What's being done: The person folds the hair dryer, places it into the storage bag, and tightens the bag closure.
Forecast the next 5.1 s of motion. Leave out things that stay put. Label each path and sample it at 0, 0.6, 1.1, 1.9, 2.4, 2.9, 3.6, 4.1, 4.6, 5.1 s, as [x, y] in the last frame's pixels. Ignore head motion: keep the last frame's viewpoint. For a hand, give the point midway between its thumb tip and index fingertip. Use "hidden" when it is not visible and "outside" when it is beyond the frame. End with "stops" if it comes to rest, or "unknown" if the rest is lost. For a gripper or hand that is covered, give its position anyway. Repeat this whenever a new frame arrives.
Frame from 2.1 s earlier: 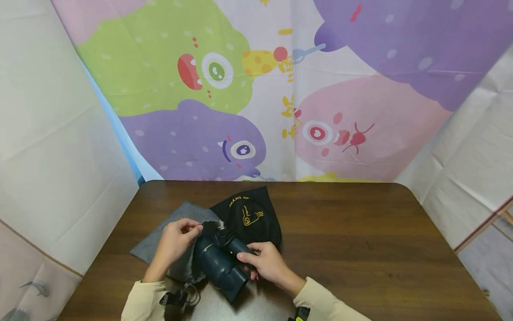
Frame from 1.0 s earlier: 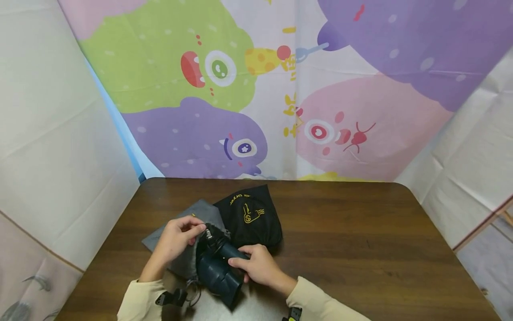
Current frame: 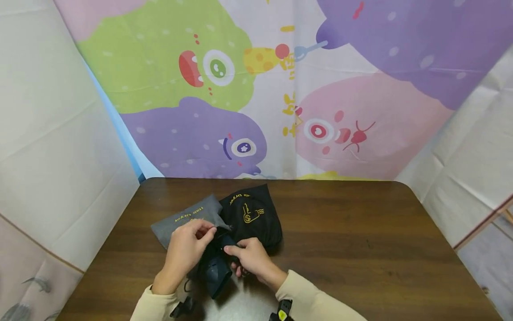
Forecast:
dark teal hair dryer: [216, 265] [219, 265] [212, 271] hidden hidden [209, 276] [212, 268] stops
gray drawstring storage bag: [189, 230] [200, 228] [195, 233] [194, 235] [198, 237] [200, 238] stops
left hand: [215, 227] [213, 236] [220, 241] [228, 242] [229, 246] [227, 242] stops

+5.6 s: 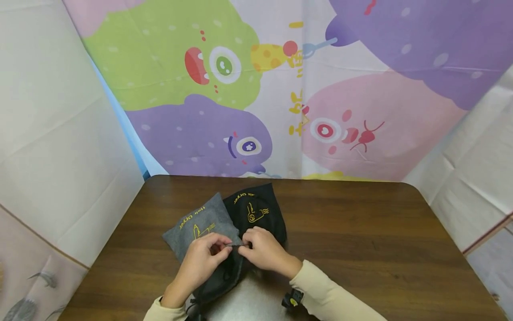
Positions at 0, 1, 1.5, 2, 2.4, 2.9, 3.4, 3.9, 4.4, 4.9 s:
dark teal hair dryer: [219, 275] [219, 275] [219, 275] [219, 275] [216, 261] [218, 262] [219, 260] [221, 267] hidden hidden
left hand: [230, 243] [212, 251] [203, 258] [195, 271] [194, 265] [197, 262] [193, 260] [186, 281] [185, 290] [190, 308]
right hand: [244, 245] [250, 235] [251, 230] [253, 231] [247, 229] [241, 236] [250, 231] [256, 238] [260, 242] [261, 244]

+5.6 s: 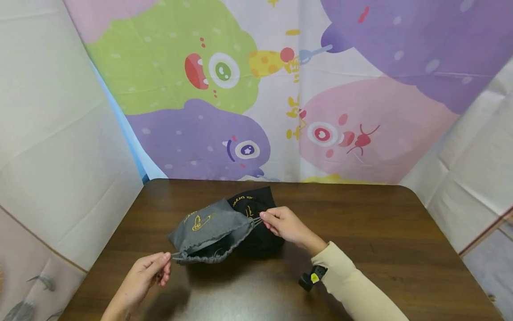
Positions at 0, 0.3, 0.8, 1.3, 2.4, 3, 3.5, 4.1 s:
gray drawstring storage bag: [210, 234] [210, 228] [211, 225] [209, 231] [215, 241] [223, 244] [221, 239] [221, 244]
left hand: [171, 259] [157, 245] [147, 235] [136, 231] [98, 229] [109, 223] [101, 223] [103, 225]
right hand: [262, 219] [266, 211] [276, 203] [285, 196] [310, 180] [312, 180] [309, 177] [301, 182]

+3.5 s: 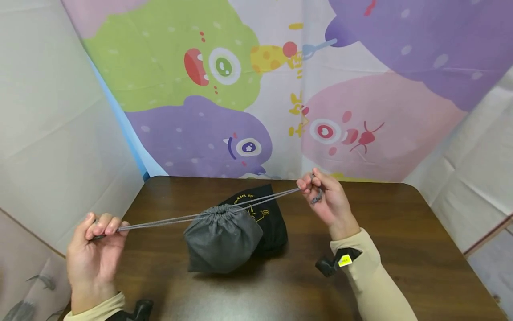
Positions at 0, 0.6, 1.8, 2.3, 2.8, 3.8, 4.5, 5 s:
gray drawstring storage bag: [222, 240] [222, 244] [217, 241] [199, 219] [202, 225] [206, 243] stops
left hand: [99, 222] [102, 225] [97, 205] [86, 202] [106, 219] [180, 225] [185, 219] [185, 219]
right hand: [312, 176] [304, 181] [285, 160] [269, 154] [277, 172] [237, 207] [213, 216] [213, 219]

